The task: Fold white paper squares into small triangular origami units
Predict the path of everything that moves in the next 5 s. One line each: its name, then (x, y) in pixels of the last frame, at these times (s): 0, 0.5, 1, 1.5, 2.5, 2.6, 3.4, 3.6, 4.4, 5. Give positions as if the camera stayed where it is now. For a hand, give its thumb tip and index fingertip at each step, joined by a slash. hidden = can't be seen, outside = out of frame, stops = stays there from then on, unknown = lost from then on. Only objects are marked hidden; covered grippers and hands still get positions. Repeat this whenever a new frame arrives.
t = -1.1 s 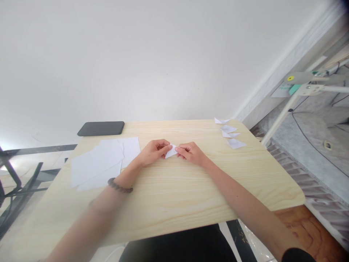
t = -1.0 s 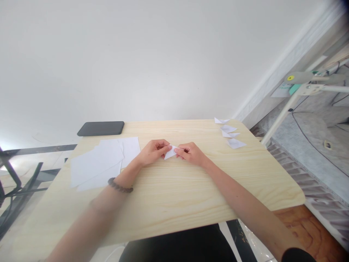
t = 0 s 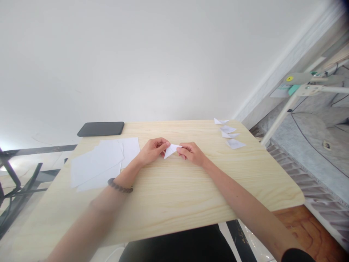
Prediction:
left hand: (170, 145)/(170, 149) (171, 144)/(171, 149) (172, 149)/(171, 153) (172, 153)/(175, 152) (172, 150)/(170, 155) (173, 150)/(170, 158) (173, 147)/(169, 159) (173, 148)/(174, 154) (175, 156)/(176, 142) (176, 155)/(176, 141)
right hand: (178, 149)/(180, 157) (179, 146)/(182, 155) (180, 146)/(183, 155) (182, 144)/(186, 153) (178, 149)/(183, 157) (178, 150)/(181, 158) (176, 152)/(180, 160) (179, 147)/(183, 155) (180, 146)/(183, 153) (178, 150)/(176, 151)

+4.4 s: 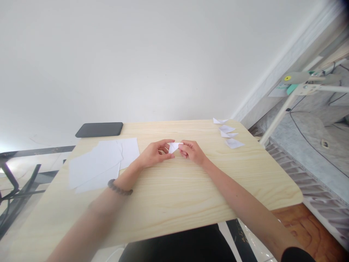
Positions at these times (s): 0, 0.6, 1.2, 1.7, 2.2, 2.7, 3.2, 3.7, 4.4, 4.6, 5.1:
left hand: (174, 156)/(175, 142) (175, 155)/(175, 141) (175, 155)/(175, 142) (175, 155)/(176, 143) (175, 155)/(176, 143) (173, 150)/(174, 140) (171, 144)/(175, 145) (170, 146)/(171, 143) (170, 145)/(169, 143) (170, 142)/(170, 143) (173, 149)/(173, 146)
right hand: (179, 146)/(182, 153) (176, 151)/(175, 151) (177, 151)/(175, 152) (177, 151)/(176, 152) (177, 150)/(176, 152) (177, 147)/(179, 150) (176, 150)/(177, 154) (177, 148)/(175, 146) stops

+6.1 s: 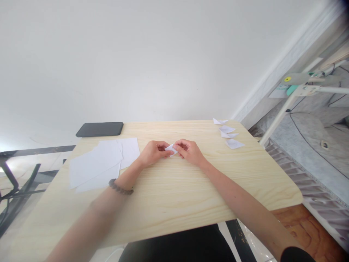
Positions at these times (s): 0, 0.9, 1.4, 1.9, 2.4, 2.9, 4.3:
left hand: (174, 153)/(173, 153) (171, 147)/(171, 149) (173, 151)/(173, 152) (174, 153)/(173, 152) (173, 154)/(173, 153) (171, 148)/(172, 150) (167, 141)/(167, 141)

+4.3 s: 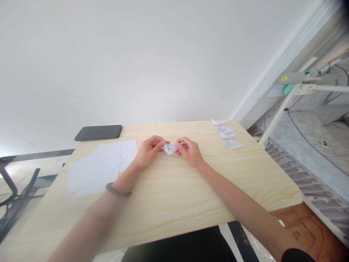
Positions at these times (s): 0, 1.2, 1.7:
left hand: (165, 143)/(166, 143) (163, 145)/(169, 145) (168, 151)/(167, 149)

